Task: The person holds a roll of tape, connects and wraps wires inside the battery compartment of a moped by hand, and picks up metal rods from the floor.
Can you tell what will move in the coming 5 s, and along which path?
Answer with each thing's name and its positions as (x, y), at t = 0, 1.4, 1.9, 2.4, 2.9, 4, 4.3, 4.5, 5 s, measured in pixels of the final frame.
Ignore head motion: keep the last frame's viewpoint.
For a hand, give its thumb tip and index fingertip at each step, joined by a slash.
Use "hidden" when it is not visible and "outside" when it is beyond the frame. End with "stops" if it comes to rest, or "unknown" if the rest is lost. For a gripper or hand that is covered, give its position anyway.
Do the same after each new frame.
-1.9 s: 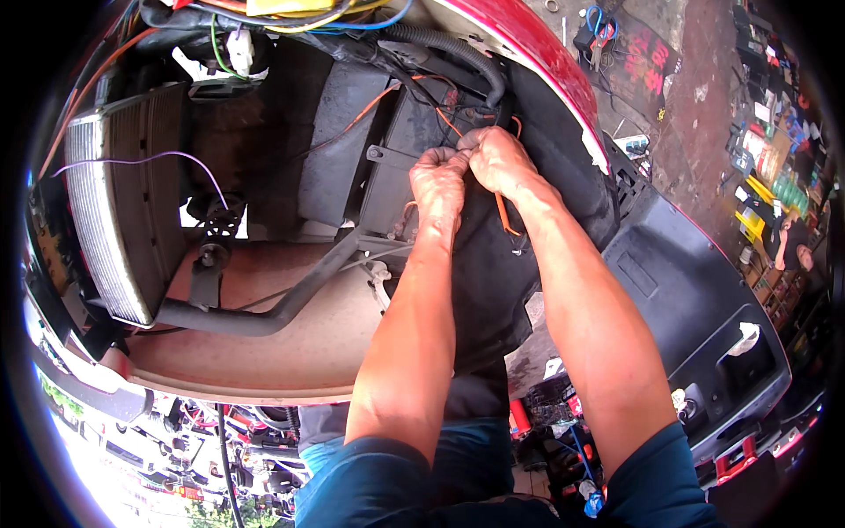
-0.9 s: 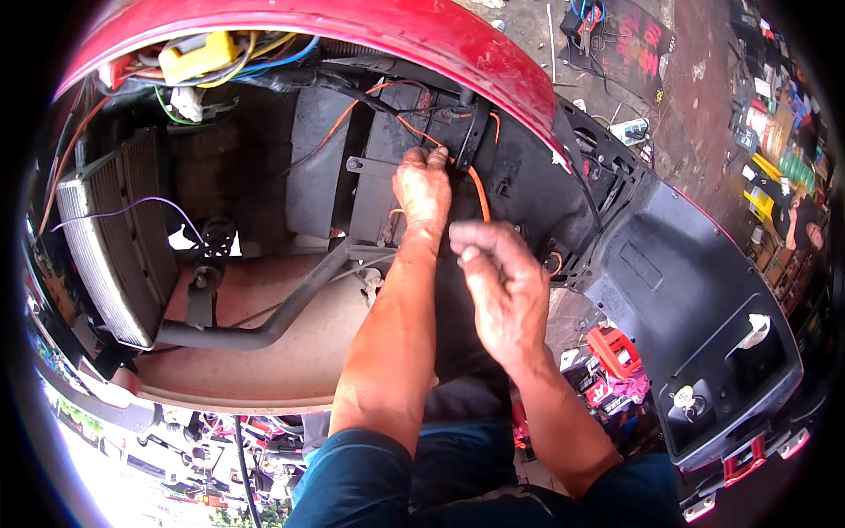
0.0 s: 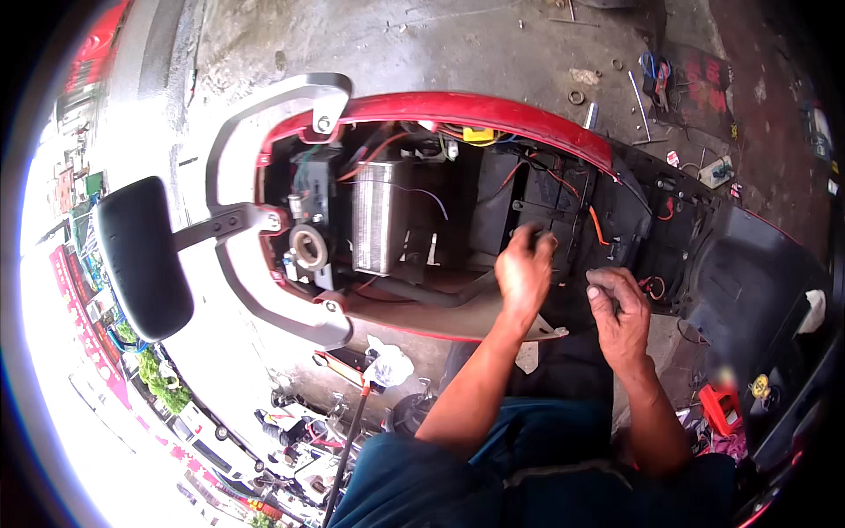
roll of black electrical tape: (308, 248) (430, 463) (456, 446) (450, 475) outside outside outside outside (348, 422)
left hand: (548, 235)/(536, 228) (455, 466)/(444, 465) (459, 483)/(454, 468) (473, 497)/(457, 460) outside outside outside outside (367, 423)/(355, 405)
right hand: (596, 288)/(595, 275) (482, 504)/(484, 507) (488, 523)/(504, 474) (487, 501)/(500, 494) (561, 485)/(544, 468) outside outside outside/(436, 514) outside

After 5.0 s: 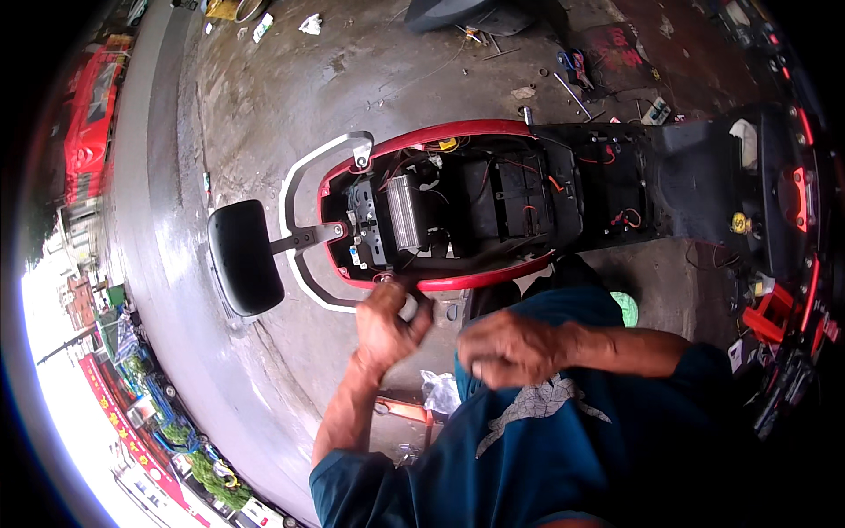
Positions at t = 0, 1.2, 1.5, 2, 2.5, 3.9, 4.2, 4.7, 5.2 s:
roll of black electrical tape: (413, 312) (366, 232) (366, 232) (366, 232) (366, 232) hidden hidden hidden hidden
orange and black battery wires: (547, 177) (547, 177) (547, 177) (530, 173) (529, 178) (540, 175) stops
left hand: (426, 303)/(416, 289) (543, 226)/(536, 208) (529, 221)/(528, 218) (522, 181)/(523, 184) (533, 184)/(534, 183) (535, 179)/(535, 180) (537, 179)/(538, 180) (536, 185)/(537, 185) (539, 178)/(540, 178)
right hand: (482, 378)/(486, 368) (549, 206)/(532, 190) (546, 211)/(531, 203) (537, 175)/(536, 169) (537, 174)/(536, 172) (538, 170)/(538, 171) (542, 170)/(539, 172) (538, 176)/(538, 173) (532, 170)/(534, 169)

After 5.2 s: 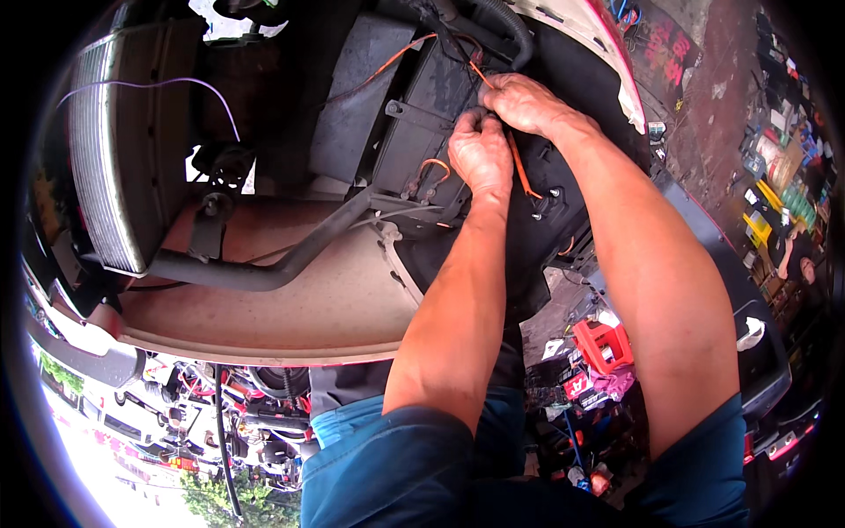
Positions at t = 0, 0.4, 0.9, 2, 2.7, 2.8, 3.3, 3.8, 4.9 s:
left hand: (491, 116)/(491, 114) (487, 115)/(484, 112) (486, 116)/(476, 113) (504, 125)/(508, 117) (493, 122)/(497, 116) (493, 120)/(493, 117) (496, 108)/(490, 112) (498, 107)/(491, 110) (479, 92)/(471, 98)
right hand: (488, 94)/(488, 91) (491, 96)/(487, 98) (497, 103)/(486, 97) (503, 100)/(508, 102) (478, 71)/(507, 107) (475, 71)/(505, 105) (509, 62)/(511, 81) (507, 112)/(502, 101) (511, 105)/(507, 99)

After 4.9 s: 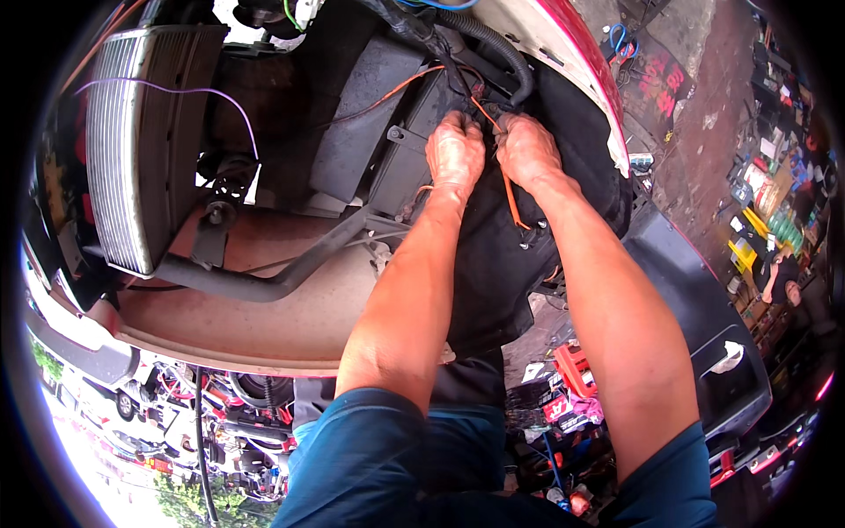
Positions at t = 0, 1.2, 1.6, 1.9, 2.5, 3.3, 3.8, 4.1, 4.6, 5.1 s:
left hand: (476, 122)/(467, 127) (486, 154)/(478, 144) (495, 155)/(494, 153) (492, 146)/(495, 141) (491, 139)/(484, 140) (488, 136)/(484, 140) (481, 148)/(489, 137) (487, 141)/(488, 133) (475, 135)/(474, 129) (485, 149)/(479, 138)
right hand: (506, 136)/(502, 130) (490, 130)/(488, 126) (487, 125)/(487, 119) (485, 124)/(487, 118) (482, 117)/(487, 118) (507, 137)/(501, 130) (499, 144)/(497, 135) (503, 143)/(502, 133) (500, 144)/(500, 135) (492, 141)/(493, 135)

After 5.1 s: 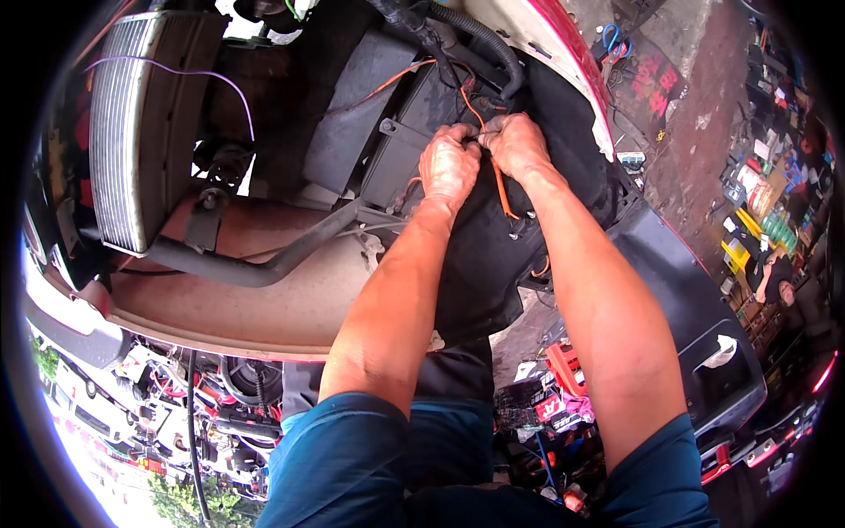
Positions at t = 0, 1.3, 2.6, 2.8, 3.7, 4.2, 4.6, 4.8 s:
left hand: (476, 144)/(471, 132) (489, 144)/(486, 144) (483, 131)/(476, 131) (478, 135)/(480, 131) (469, 123)/(472, 122) (480, 140)/(476, 125) (485, 145)/(487, 140) (493, 144)/(493, 138)
right hand: (483, 135)/(485, 130) (484, 121)/(487, 120) (489, 132)/(486, 133) (480, 133)/(481, 135) (488, 121)/(483, 122) (486, 129)/(487, 133) (490, 117)/(493, 121) (487, 121)/(493, 123)

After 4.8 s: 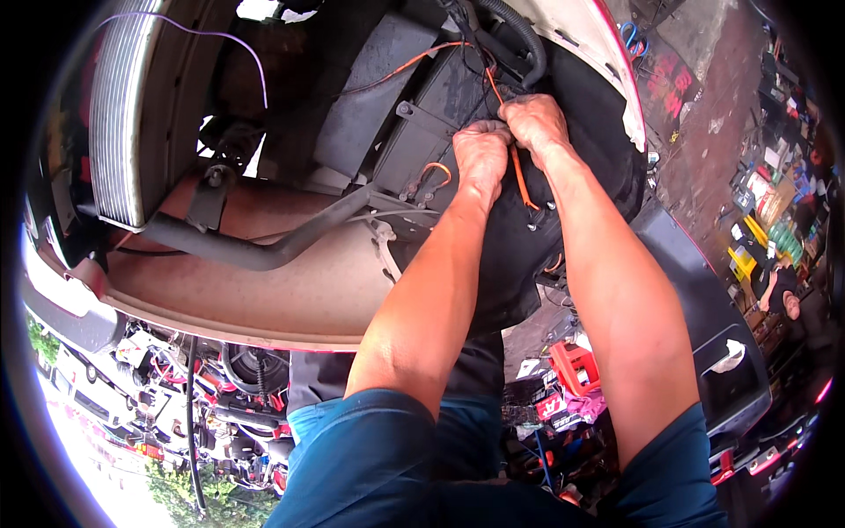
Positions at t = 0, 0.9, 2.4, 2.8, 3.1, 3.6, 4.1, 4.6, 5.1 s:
left hand: (512, 132)/(512, 126) (506, 121)/(497, 118) (473, 122)/(477, 111) (478, 301)/(487, 285) (492, 312)/(499, 293) (488, 324)/(502, 307) (490, 325)/(500, 306) (482, 340)/(494, 322) (448, 352)/(463, 330)
right hand: (507, 109)/(512, 111) (513, 83)/(514, 89) (511, 119)/(516, 112) (521, 122)/(516, 116) (516, 117)/(519, 119) (509, 117)/(519, 124) (519, 106)/(527, 115) (499, 109)/(484, 114) (501, 119)/(490, 114)

